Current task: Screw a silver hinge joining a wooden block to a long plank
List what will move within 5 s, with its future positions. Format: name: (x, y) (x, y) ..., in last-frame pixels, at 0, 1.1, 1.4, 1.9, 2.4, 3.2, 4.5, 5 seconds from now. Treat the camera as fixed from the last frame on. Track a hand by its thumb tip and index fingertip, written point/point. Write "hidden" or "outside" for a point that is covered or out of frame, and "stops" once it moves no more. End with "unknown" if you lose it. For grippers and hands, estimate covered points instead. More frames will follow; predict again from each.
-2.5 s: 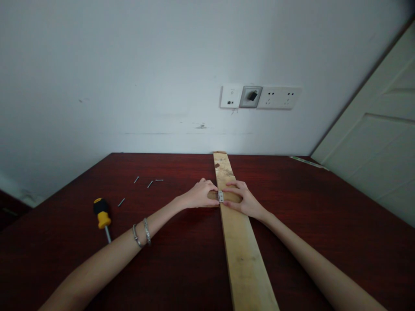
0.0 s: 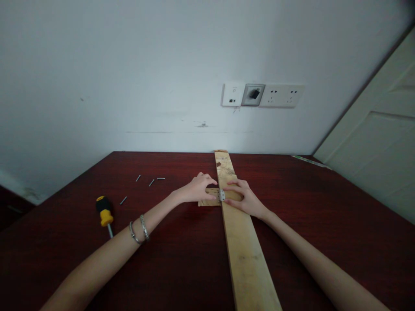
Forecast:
right hand: (226, 201)/(224, 191) (226, 201)/(224, 192) (226, 201)/(224, 190) (233, 189)/(229, 179) (228, 198)/(224, 186) (226, 200)/(223, 191) stops

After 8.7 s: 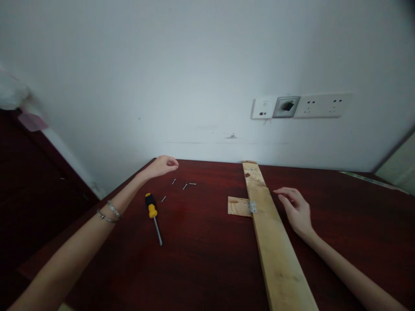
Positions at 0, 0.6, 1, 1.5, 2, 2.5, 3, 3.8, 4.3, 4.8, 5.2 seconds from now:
silver screw: (163, 199) (163, 200) (164, 199) (215, 179) (244, 188) (250, 192) (253, 195) (256, 197) (255, 201) (254, 203) (253, 204)
left hand: (177, 168)/(178, 168) (165, 200)/(162, 199) (167, 200)/(165, 199) (215, 176)/(215, 179) (244, 185)/(239, 187) (249, 187)/(242, 192) (251, 192)/(246, 196) (232, 171)/(232, 175) stops
right hand: (281, 195)/(276, 194) (277, 198)/(273, 196) (276, 198)/(273, 197) (275, 197)/(271, 197) (271, 195)/(268, 191) (256, 201)/(254, 193) (258, 200)/(256, 195) (257, 195)/(257, 196) (256, 198)/(256, 198) stops

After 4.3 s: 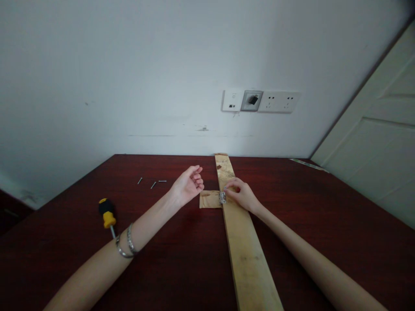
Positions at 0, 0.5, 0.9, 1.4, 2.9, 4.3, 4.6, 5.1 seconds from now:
silver screw: (139, 181) (139, 181) (139, 181) (139, 181) (139, 181) (143, 175) (179, 166) (220, 172)
left hand: (200, 166)/(199, 170) (199, 166)/(199, 169) (199, 166)/(199, 169) (199, 166)/(199, 169) (144, 167)/(144, 169) (147, 176)/(144, 179) (177, 168)/(177, 170) (221, 176)/(219, 178)
right hand: (225, 190)/(225, 190) (224, 191)/(224, 192) (223, 191)/(224, 193) (223, 192)/(224, 193) (226, 189)/(224, 190) (226, 189)/(224, 191) (228, 185)/(226, 188) (229, 178)/(226, 181)

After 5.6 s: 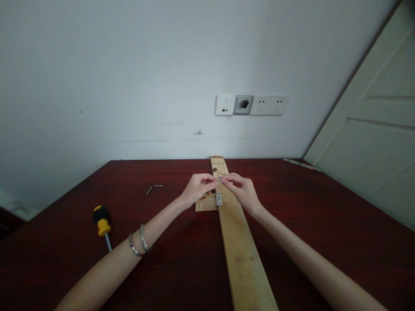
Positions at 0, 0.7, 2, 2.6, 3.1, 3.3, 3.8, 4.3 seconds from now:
silver screw: (219, 180) (223, 183) (220, 200) (220, 202) (220, 201) (220, 202) (219, 202) hidden
left hand: (220, 184)/(219, 185) (218, 181)/(218, 182) (208, 175)/(210, 178) (207, 175)/(210, 178) (207, 175)/(209, 178) (207, 175)/(209, 179) (208, 176)/(210, 179) (204, 173)/(207, 176)
right hand: (222, 181)/(220, 181) (222, 185)/(222, 185) (221, 201)/(220, 201) (221, 202)/(220, 203) (221, 203)/(220, 204) (221, 203)/(220, 205) (221, 204)/(220, 204) (226, 194)/(224, 199)

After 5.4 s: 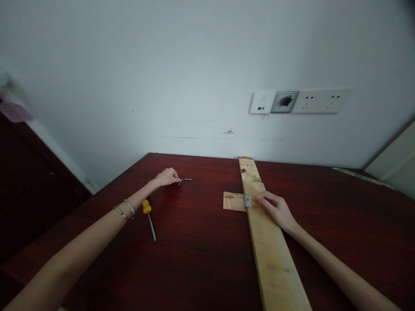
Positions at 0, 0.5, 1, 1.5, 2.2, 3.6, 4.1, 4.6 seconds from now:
silver screw: (180, 181) (182, 181) (199, 170) (249, 180) (255, 186) (258, 190) (257, 191) (245, 188)
left hand: (180, 181)/(178, 183) (179, 183)/(179, 184) (197, 173)/(198, 174) (249, 182)/(247, 183) (255, 190)/(252, 191) (239, 212)/(246, 189) stops
right hand: (258, 198)/(256, 203) (258, 198)/(255, 203) (258, 197)/(256, 203) (256, 192)/(254, 194) (255, 188)/(253, 188) (257, 190)/(257, 191) (257, 190)/(256, 192) (246, 188)/(245, 189)

